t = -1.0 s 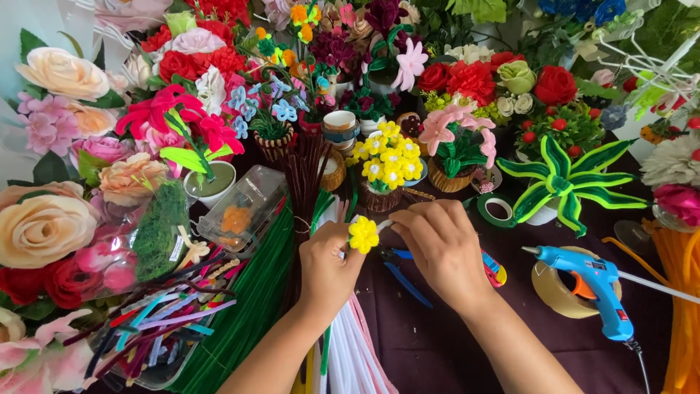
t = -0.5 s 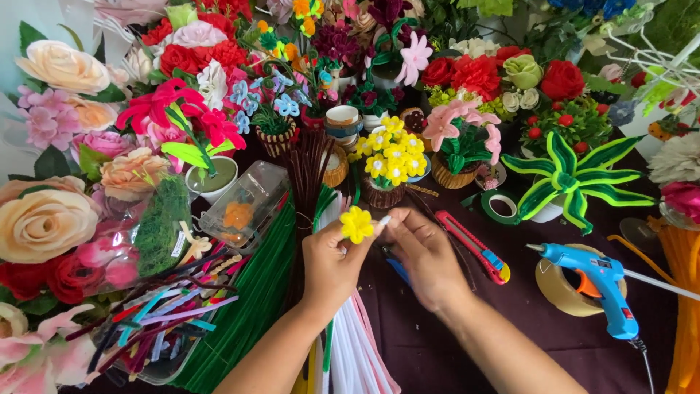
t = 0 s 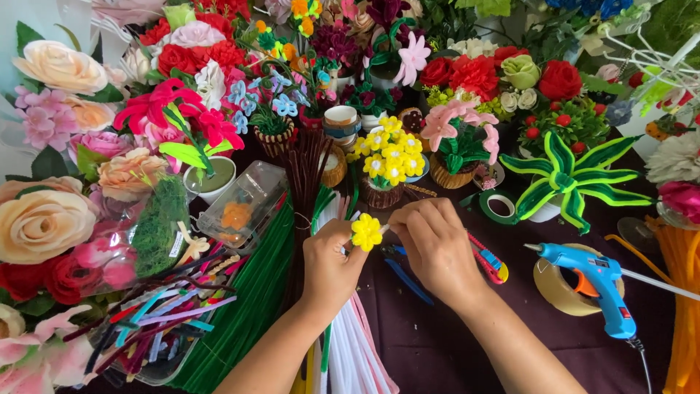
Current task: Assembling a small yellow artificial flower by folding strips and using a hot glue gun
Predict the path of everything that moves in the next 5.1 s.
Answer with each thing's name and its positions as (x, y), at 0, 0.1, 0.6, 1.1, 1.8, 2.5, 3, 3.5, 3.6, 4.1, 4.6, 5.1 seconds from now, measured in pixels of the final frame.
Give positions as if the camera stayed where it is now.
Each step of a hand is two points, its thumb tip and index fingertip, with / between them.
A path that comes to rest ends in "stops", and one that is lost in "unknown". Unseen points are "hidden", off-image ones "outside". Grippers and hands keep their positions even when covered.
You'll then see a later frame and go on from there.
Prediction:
small yellow pipe-cleaner flower: (366, 232) (363, 231) (367, 232) (360, 224) (361, 225) (364, 224) (365, 224) (360, 223) (362, 223) (352, 223) stops
left hand: (371, 229)/(364, 245) (383, 229)/(372, 241) (370, 231)/(366, 242) (380, 232)/(383, 233) (379, 227)/(378, 232) (376, 231)/(377, 230) (376, 233)/(381, 234) (375, 229)/(382, 231) (376, 230)/(382, 231) (388, 232)/(389, 239) (380, 234)/(383, 237) (383, 229)/(385, 229)
right hand: (391, 219)/(391, 224) (396, 223)/(391, 230) (393, 222)/(388, 222) (390, 226)/(385, 230) (390, 225)/(381, 233) (377, 228)/(374, 222) (380, 234)/(377, 232) (381, 230)/(379, 225) (382, 227)/(381, 225) (390, 230)/(388, 239) (394, 228)/(392, 235) (386, 229)/(389, 227)

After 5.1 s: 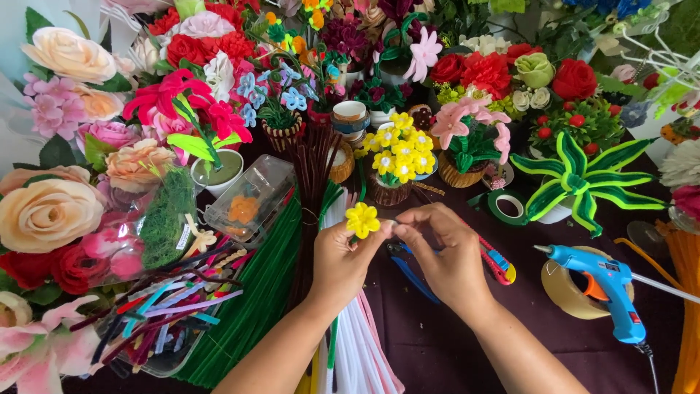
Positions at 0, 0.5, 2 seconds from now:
small yellow pipe-cleaner flower: (362, 220) (373, 215) (393, 233)
short white pipe-cleaner piece: (394, 224) (409, 217) (397, 232)
left hand: (392, 226)/(394, 226) (376, 227)/(389, 219) (390, 240)/(397, 237)
right hand: (395, 226)/(398, 224) (417, 216)/(415, 219) (420, 224)/(413, 222)

